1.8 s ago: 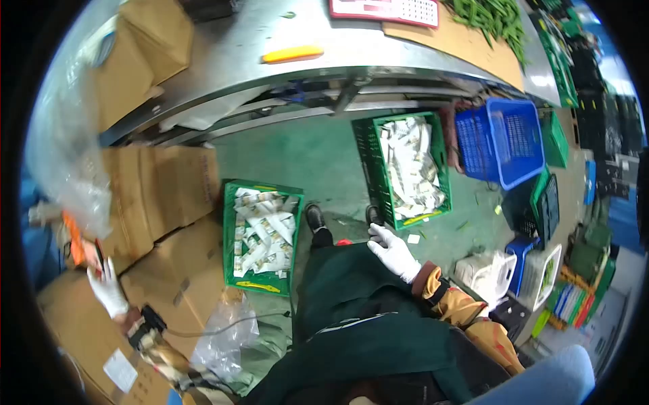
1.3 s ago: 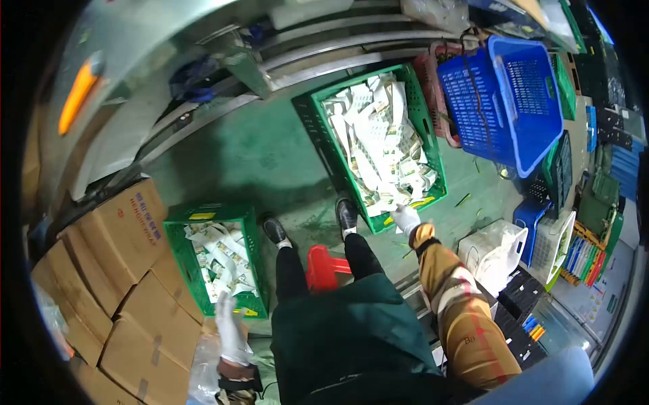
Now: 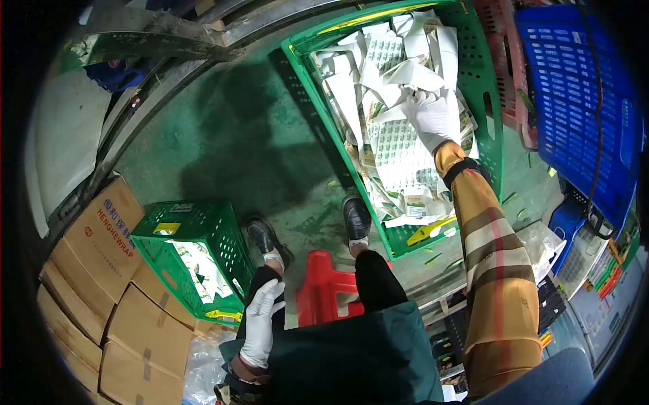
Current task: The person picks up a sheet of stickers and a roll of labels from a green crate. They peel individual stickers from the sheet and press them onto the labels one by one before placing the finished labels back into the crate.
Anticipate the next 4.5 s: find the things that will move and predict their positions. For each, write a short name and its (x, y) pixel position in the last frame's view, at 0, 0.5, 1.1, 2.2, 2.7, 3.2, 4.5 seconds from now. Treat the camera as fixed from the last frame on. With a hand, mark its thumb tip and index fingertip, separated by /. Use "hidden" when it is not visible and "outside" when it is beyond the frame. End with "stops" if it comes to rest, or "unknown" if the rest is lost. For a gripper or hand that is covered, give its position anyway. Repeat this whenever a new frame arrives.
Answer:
left hand: (269, 291)/(277, 281) (277, 297)/(286, 287) outside unknown
right hand: (415, 104)/(417, 95) (429, 123)/(429, 118) unknown

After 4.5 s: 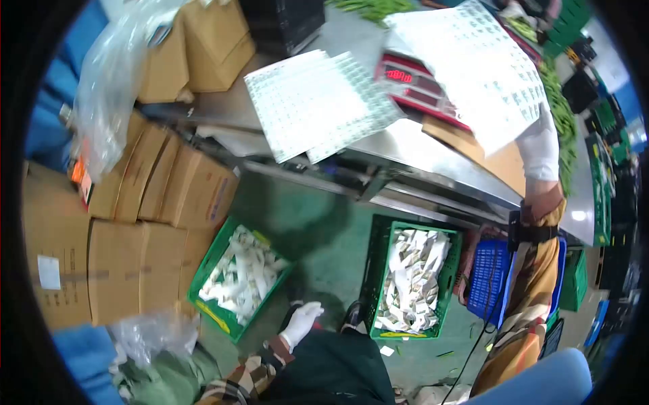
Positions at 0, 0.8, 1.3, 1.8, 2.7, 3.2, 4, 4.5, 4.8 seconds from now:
stack of green-and-white sticker sheets: (316, 105) (316, 105) (316, 105) (316, 105) (338, 101) (338, 98) (346, 111) stops
green-and-white sticker sheets: (475, 71) (459, 84) stops
left hand: (318, 307)/(321, 305) (247, 275)/(253, 273) (298, 171)/(299, 132) (310, 121)/(300, 126) (307, 124)/(315, 111) (325, 124)/(319, 124) (286, 101)/(301, 88) (284, 100)/(295, 87) (302, 105)/(301, 93)
right hand: (539, 102)/(528, 86) (388, 167)/(389, 160) (372, 170)/(369, 167) (393, 151)/(387, 150) (349, 154)/(348, 143) (344, 144)/(362, 140) (352, 142)/(350, 133) (346, 157)/(347, 150) (345, 148)/(349, 147)

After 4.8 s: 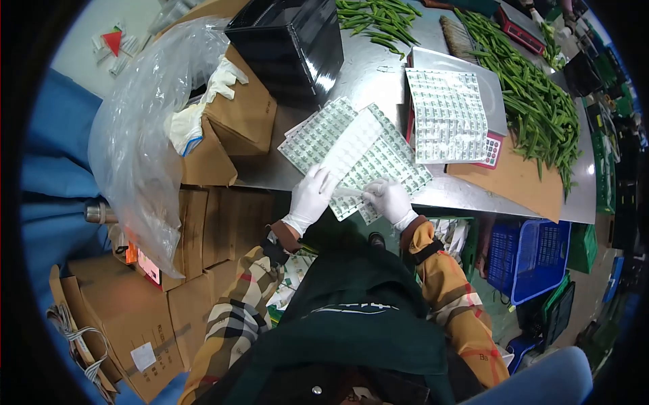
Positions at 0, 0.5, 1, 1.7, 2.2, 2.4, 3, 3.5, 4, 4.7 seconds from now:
stack of green-and-white sticker sheets: (365, 166) (367, 170) (363, 169) (364, 174) (363, 172) (365, 171) (367, 171) (380, 179) stops
stack of green-and-white sticker sheets: hidden hidden hidden hidden hidden hidden hidden (347, 129) (399, 157) (481, 76)
left hand: (335, 181)/(331, 169) (322, 169)/(327, 160) (342, 189)/(343, 180) (320, 167)/(324, 163) (342, 188)/(341, 183) (324, 169)/(324, 167) (345, 188)/(344, 182) (314, 147)/(314, 142) (389, 208)/(408, 192) (332, 192)/(320, 189)
right hand: (365, 196)/(368, 194) (354, 212)/(349, 197) (358, 198)/(367, 196) (362, 200)/(363, 195) (361, 199)/(364, 187) (363, 196)/(354, 174) (363, 197)/(370, 188) (377, 196)/(405, 163) (404, 169)/(392, 165) (498, 130)/(496, 115)

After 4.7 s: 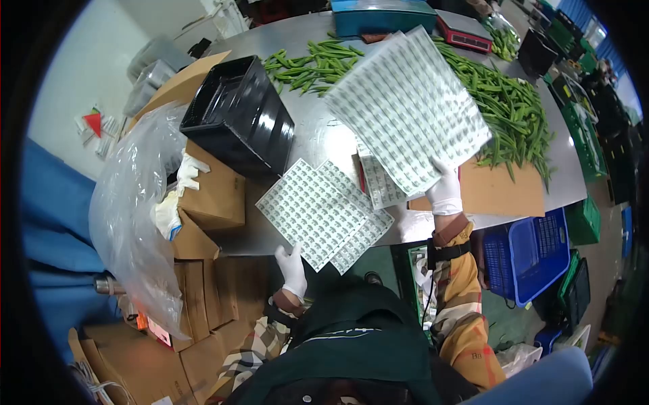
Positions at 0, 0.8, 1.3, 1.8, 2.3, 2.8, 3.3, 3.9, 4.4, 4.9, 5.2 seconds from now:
stack of green-and-white sticker sheets: (319, 215) (313, 206) (321, 219) (316, 233) (305, 229) (124, 171) (151, 170) (152, 171) (153, 174) (153, 174) hidden
stack of green-and-white sticker sheets: (409, 111) (407, 142) stops
red plastic stool: hidden hidden hidden hidden hidden hidden hidden hidden hidden (433, 358) (414, 352)
left hand: (297, 243)/(289, 241) (318, 250)/(325, 245) (325, 271)/(329, 256) (300, 260)/(301, 252) (287, 264)/(282, 249) (132, 196)/(130, 189) (143, 205)/(141, 193) (145, 198)/(144, 187) (139, 232)/(129, 218) (319, 289)/(314, 268) (370, 323)/(365, 310)
right hand: (433, 159)/(432, 143) (448, 180)/(467, 179) (344, 246)/(348, 241) (362, 257)/(364, 246) (359, 251)/(363, 236) (356, 254)/(348, 248) (375, 261)/(367, 259) (372, 256)/(365, 254) (370, 259)/(364, 266) (363, 308)/(358, 311) (401, 330)/(397, 332)

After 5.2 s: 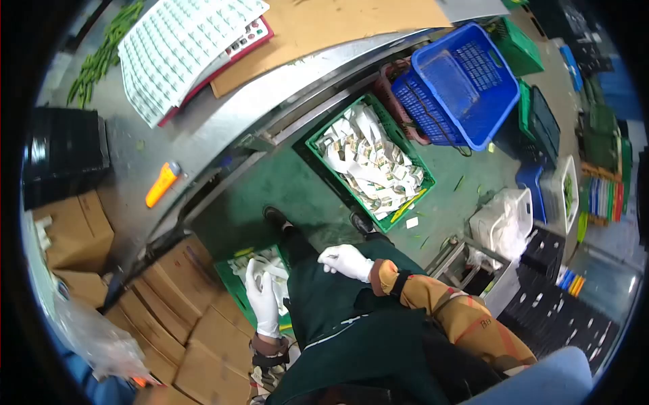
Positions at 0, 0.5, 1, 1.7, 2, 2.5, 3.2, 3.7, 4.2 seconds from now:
red plastic stool: (364, 274) (353, 261) (364, 284) (350, 267) (344, 243) (317, 232) (320, 213) hidden hidden
long strip of printed labels: hidden hidden hidden hidden hidden hidden (353, 170) (333, 158) (319, 167)
left hand: (267, 274)/(254, 259) (347, 260)/(338, 264) (378, 296)/(369, 304) (364, 270)/(358, 277) (359, 246)/(353, 255) (319, 244)/(322, 248) (285, 215)/(287, 214) (335, 210)/(333, 200) (318, 201)/(315, 185)
right hand: (324, 259)/(321, 262) (396, 248)/(397, 235) (346, 93)/(351, 70) (340, 40)/(340, 21) (308, 58)/(314, 32) (312, 58)/(319, 30) (360, 175)/(366, 162) (327, 189)/(324, 188) (341, 241)/(334, 222)

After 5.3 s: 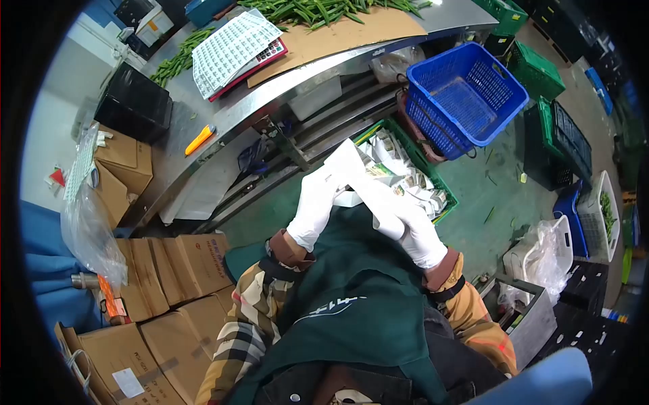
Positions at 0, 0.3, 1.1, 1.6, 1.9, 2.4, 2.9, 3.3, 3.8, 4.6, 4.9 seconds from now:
long strip of printed labels: (357, 177) (360, 186) (353, 192) (352, 178) (283, 149) (275, 174) (273, 212) (353, 238) (302, 197) (267, 255) (283, 220)
left hand: (342, 177)/(348, 171) (343, 177)/(351, 169) (322, 160)/(331, 143) (195, 110)/(208, 99) (78, 139)/(76, 124) (114, 249)/(112, 248) (238, 190)/(249, 172) (307, 245)/(319, 262) (223, 234)/(220, 225) (271, 235)/(270, 239) (239, 261)/(249, 247)
right hand: (397, 207)/(387, 204) (392, 214)/(376, 203) (391, 216)/(379, 209) (527, 141)/(514, 125) (487, 189)/(484, 177) (460, 162)/(461, 161) (371, 239)/(372, 226) (419, 207)/(422, 193) (399, 146)/(412, 155) (298, 246)/(283, 207) (413, 144)/(416, 136)

